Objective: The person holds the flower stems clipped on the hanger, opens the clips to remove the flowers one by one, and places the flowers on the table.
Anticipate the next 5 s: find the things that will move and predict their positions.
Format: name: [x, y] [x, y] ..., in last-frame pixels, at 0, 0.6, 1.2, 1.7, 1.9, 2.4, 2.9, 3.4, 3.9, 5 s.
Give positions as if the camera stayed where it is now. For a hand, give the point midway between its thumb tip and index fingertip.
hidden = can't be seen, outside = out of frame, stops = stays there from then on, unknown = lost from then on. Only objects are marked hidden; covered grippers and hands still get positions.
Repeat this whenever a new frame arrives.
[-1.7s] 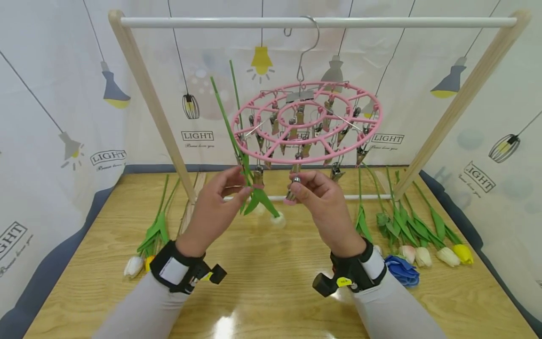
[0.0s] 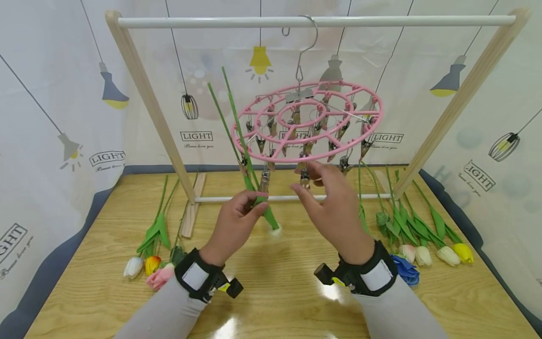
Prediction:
white tulip: [258, 195] [271, 199] [283, 202] [284, 203] [285, 203] [279, 206] [265, 198] [241, 192] [205, 185] [197, 213]
left hand: [270, 199] [279, 204] [290, 208] [291, 210] [291, 211] [284, 212] [274, 208] [250, 193] [217, 183] [206, 212]
right hand: [298, 176] [279, 187] [289, 185] [292, 189] [293, 189] [295, 188] [292, 183] [289, 184] stops

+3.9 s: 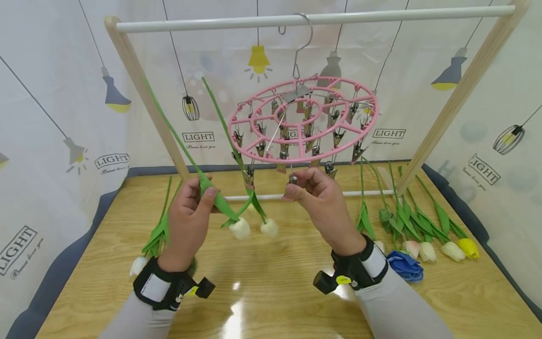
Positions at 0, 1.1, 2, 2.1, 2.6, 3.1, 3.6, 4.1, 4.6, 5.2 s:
white tulip: [206, 185] [199, 213] [200, 215] [200, 215] [197, 217] [193, 221] stops
white tulip with long leaf: [248, 180] [248, 180] [248, 180] [248, 180] [248, 180] [253, 184] [254, 191] [256, 194] [259, 198] [269, 202]
left hand: [218, 183] [209, 212] [206, 216] [207, 215] [231, 188] [259, 187] [266, 192] [268, 197] [274, 201] [284, 210]
right hand: [289, 183] [287, 184] [287, 185] [287, 184] [287, 185] [287, 184] [287, 185] [288, 182] [300, 180] [279, 186]

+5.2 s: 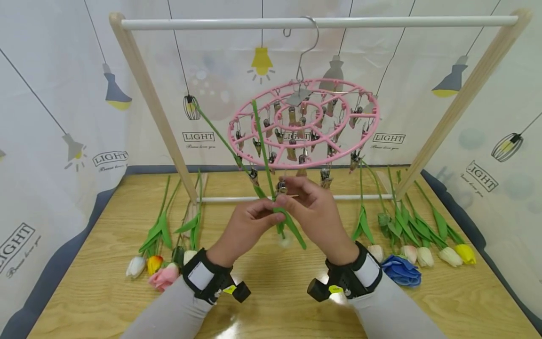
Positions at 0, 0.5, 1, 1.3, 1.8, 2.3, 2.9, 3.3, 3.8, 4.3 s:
white tulip with long leaf: [277, 205] [280, 208] [282, 210] [282, 211] [272, 206] [262, 201] [229, 188] [214, 185] [213, 212] [210, 218]
left hand: [285, 212] [288, 212] [289, 215] [288, 217] [280, 215] [272, 207] [241, 193] [224, 191] [220, 210] [215, 216]
right hand: [280, 188] [286, 188] [289, 192] [292, 191] [290, 184] [287, 186] [285, 188] stops

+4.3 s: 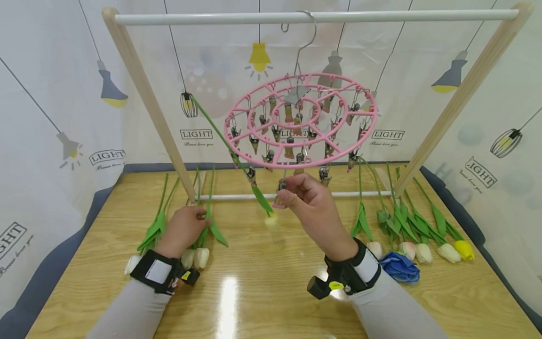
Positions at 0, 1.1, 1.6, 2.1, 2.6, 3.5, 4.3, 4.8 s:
pale yellow tulip: [254, 187] [254, 187] [254, 187] [256, 193] [258, 197] [265, 202] [276, 202] [276, 202]
left hand: [214, 214] [223, 197] [251, 184] [262, 190] [262, 195] [272, 203] [281, 209] [282, 210]
right hand: [281, 188] [279, 188] [280, 188] [280, 187] [281, 188] [294, 180] [281, 185] [284, 187]

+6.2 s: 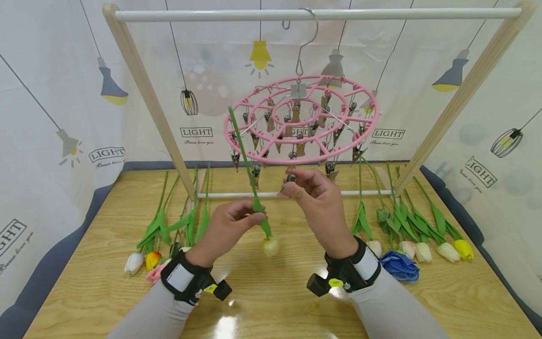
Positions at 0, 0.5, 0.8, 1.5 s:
pale yellow tulip: [257, 204] [234, 195] [222, 193] [216, 210]
left hand: [265, 213] [243, 203] [232, 198] [220, 209]

